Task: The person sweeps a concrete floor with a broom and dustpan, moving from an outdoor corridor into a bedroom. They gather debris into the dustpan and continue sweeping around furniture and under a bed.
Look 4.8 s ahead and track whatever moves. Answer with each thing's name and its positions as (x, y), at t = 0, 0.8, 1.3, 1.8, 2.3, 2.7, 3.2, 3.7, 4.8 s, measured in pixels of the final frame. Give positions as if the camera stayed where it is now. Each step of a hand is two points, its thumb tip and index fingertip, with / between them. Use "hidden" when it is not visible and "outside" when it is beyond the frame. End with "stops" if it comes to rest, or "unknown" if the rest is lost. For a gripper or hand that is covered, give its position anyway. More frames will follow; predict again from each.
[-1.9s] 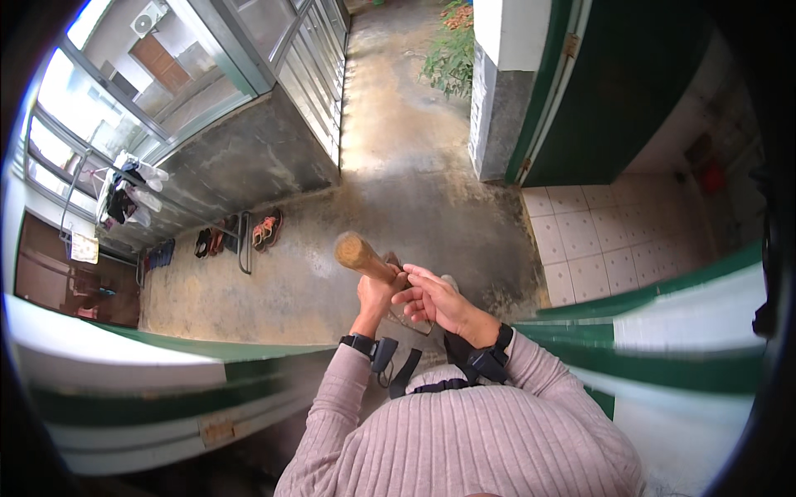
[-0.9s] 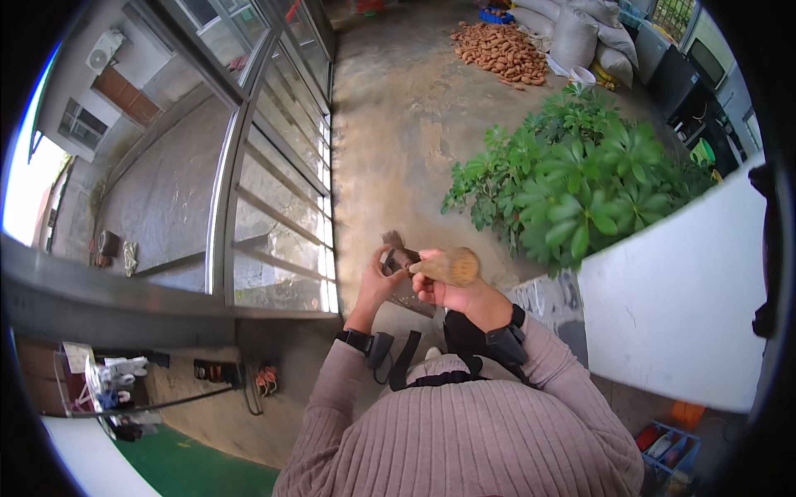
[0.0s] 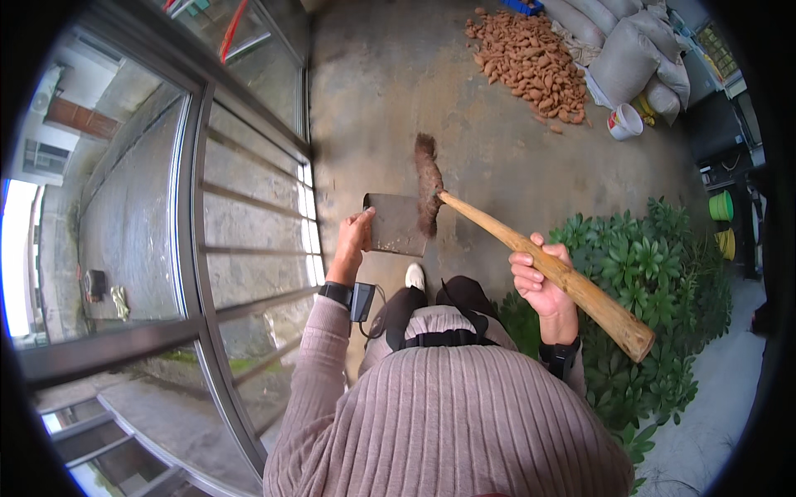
wooden-handled broom: (488, 224) (467, 11) outside outside outside outside outside outside outside
long-handled metal dustpan: (393, 225) outside outside outside outside outside outside stops
left hand: (372, 210)/(363, 227) outside outside outside outside outside outside outside outside
right hand: (547, 246)/(541, 242) (485, 12)/(481, 8) outside outside outside outside outside outside outside

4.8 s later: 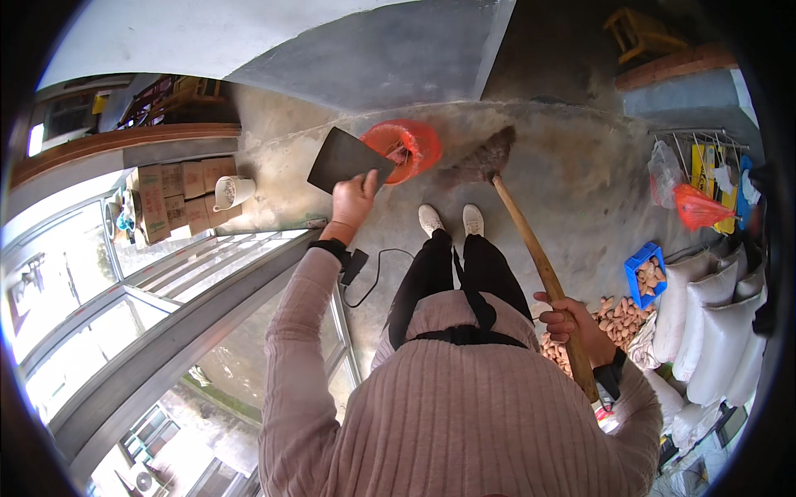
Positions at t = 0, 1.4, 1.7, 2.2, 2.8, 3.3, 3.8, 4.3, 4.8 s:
wooden-handled broom: (525, 234) (424, 195) (421, 209) (422, 216) (390, 365) (421, 447) (437, 469) (433, 482) outside
long-handled metal dustpan: (347, 162) (338, 180) (334, 192) (359, 235) (410, 361) (420, 427) (426, 462) (424, 477) (409, 495)
left hand: (375, 174)/(368, 183) (346, 172)/(338, 186) (329, 179)/(326, 189) (306, 259)/(317, 262) (393, 383)/(405, 386) (415, 443)/(422, 437) (440, 472)/(441, 466) (435, 483)/(436, 480) outside
right hand: (556, 304)/(539, 296) (493, 268)/(495, 258) (484, 280)/(483, 270) (481, 267)/(482, 259) (401, 372)/(407, 370) (422, 458)/(428, 457) (398, 468)/(403, 468) (377, 463)/(377, 463) (373, 477)/(373, 477)

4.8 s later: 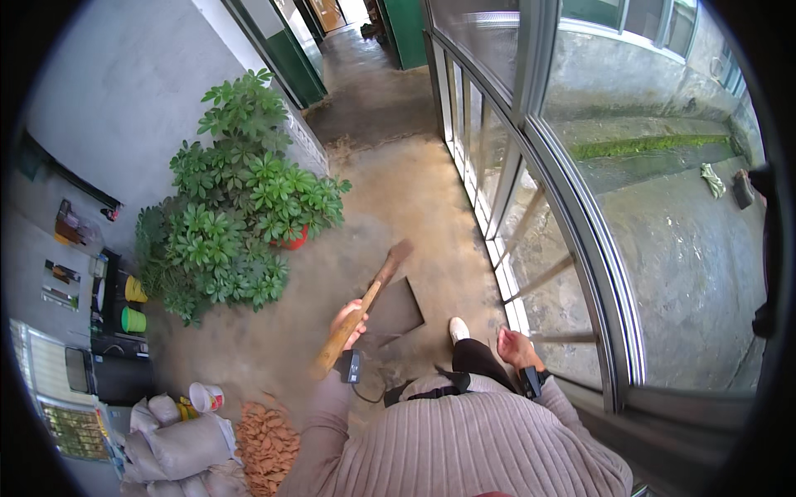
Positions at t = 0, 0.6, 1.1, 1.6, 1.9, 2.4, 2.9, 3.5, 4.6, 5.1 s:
wooden-handled broom: (369, 298) (371, 133) (357, 77) (343, 47) (341, 36) (334, 22) (332, 14) (325, 11) (311, 19) (306, 23)
long-handled metal dustpan: (393, 312) (389, 141) (371, 79) (353, 49) (348, 37) (342, 22) (336, 15) (332, 10) (315, 18) (310, 21)
brown mesh door curtain: hidden hidden hidden hidden (299, 15) (299, 15) (299, 15) (299, 15) (299, 15) (274, 22)
left hand: (357, 304)/(359, 302) (365, 136)/(367, 138) (351, 77)/(353, 79) (341, 48)/(342, 50) (337, 36)/(339, 39) (331, 22)/(332, 23) (332, 14)/(333, 15) (323, 11)/(324, 13) (312, 18)/(312, 20) (306, 22)/(308, 23)
right hand: (506, 327)/(506, 329) (453, 146)/(450, 146) (422, 84)/(419, 85) (394, 48)/(392, 48) (397, 37)/(395, 37) (364, 19)/(362, 19) (359, 9)/(359, 9) (342, 1)/(340, 1) (298, 8)/(297, 9) (279, 15)/(278, 16)

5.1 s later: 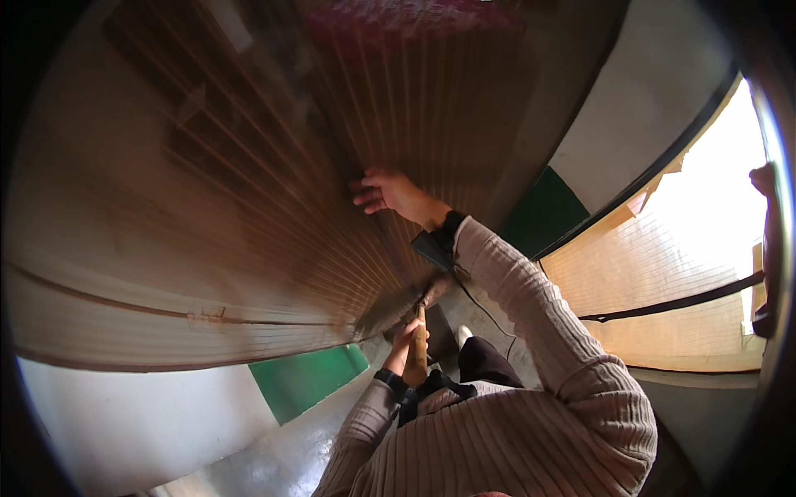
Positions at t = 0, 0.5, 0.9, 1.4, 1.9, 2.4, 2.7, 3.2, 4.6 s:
wooden-handled broom: (420, 323) (408, 266) (346, 215) (303, 137) (280, 91) (274, 59) (272, 50) (263, 39) (261, 30)
long-handled metal dustpan: (438, 331) (431, 279) (379, 221) (315, 144) (295, 91) (283, 60) (281, 50) (271, 38) (267, 28)
brown mesh door curtain: (342, 174) (548, 135) (560, 136) (238, 18) stops
left hand: (421, 321)/(424, 325) (404, 267)/(415, 267) (346, 212)/(345, 207) (302, 135)/(306, 138) (272, 92)/(275, 95) (268, 61)/(270, 63) (267, 50)/(269, 52) (260, 39)/(262, 42) (254, 31)/(255, 32)
right hand: (369, 175)/(363, 175) (486, 88)/(471, 86) (513, 91)/(507, 77) (430, 59)/(443, 56) (338, 31)/(338, 30) (315, 18)/(316, 18) (318, 14)/(318, 14) (288, 9)/(287, 10) outside

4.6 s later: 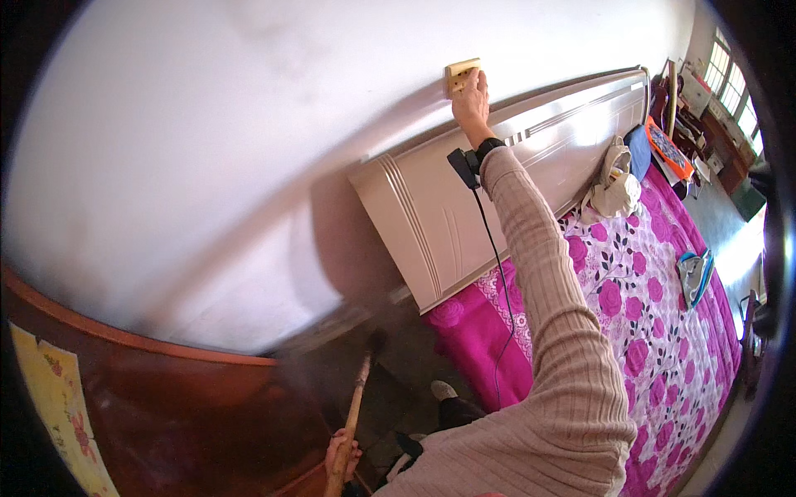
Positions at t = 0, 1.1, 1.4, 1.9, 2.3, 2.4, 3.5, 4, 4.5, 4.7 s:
wooden-handled broom: (356, 404) (377, 422) (395, 414) (422, 363) (408, 431) (398, 422) outside outside outside outside
long-handled metal dustpan: (381, 400) (367, 416) (374, 426) (387, 457) (402, 482) (408, 488) outside outside outside outside
left hand: (344, 438)/(346, 432) (388, 425)/(388, 422) (377, 455)/(388, 456) (413, 480)/(423, 484) outside outside outside outside outside outside
right hand: (460, 90)/(477, 70) (389, 454)/(394, 456) (424, 434)/(427, 432) (456, 389)/(455, 371) (460, 436)/(456, 419) (448, 424)/(435, 405) outside outside outside outside

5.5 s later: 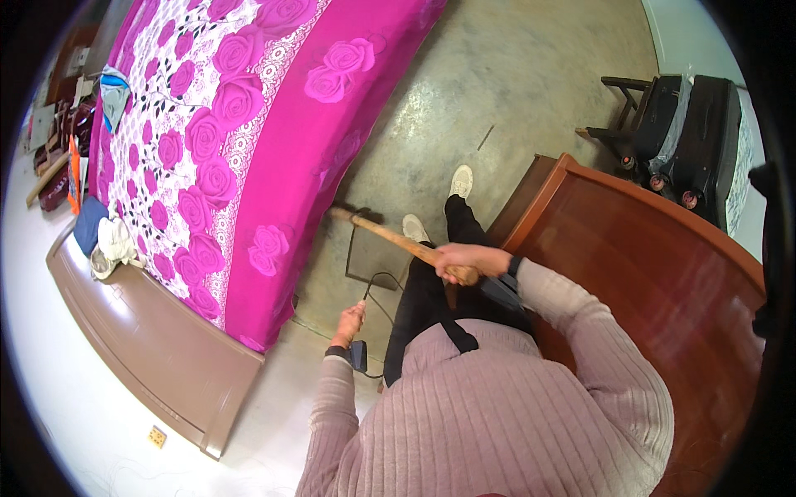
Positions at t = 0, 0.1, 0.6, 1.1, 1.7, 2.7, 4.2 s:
wooden-handled broom: (388, 235) (384, 234) (490, 128) (472, 147) (332, 274) (517, 70) (586, 59)
long-handled metal dustpan: (376, 255) (373, 270) (375, 229) (371, 236) (363, 287) (402, 154) (547, 15)
left hand: (363, 301)/(362, 319) (360, 305)/(361, 321) (362, 292)/(362, 309) (360, 305)/(366, 317) (371, 331)/(385, 342) (388, 211)/(385, 232) (526, 12)/(508, 9)
right hand: (438, 272)/(442, 273) (421, 248)/(425, 249) (553, 152)/(553, 159) (551, 228)/(546, 222) (380, 268)/(382, 259) (563, 116)/(561, 114) (544, 34)/(544, 42)

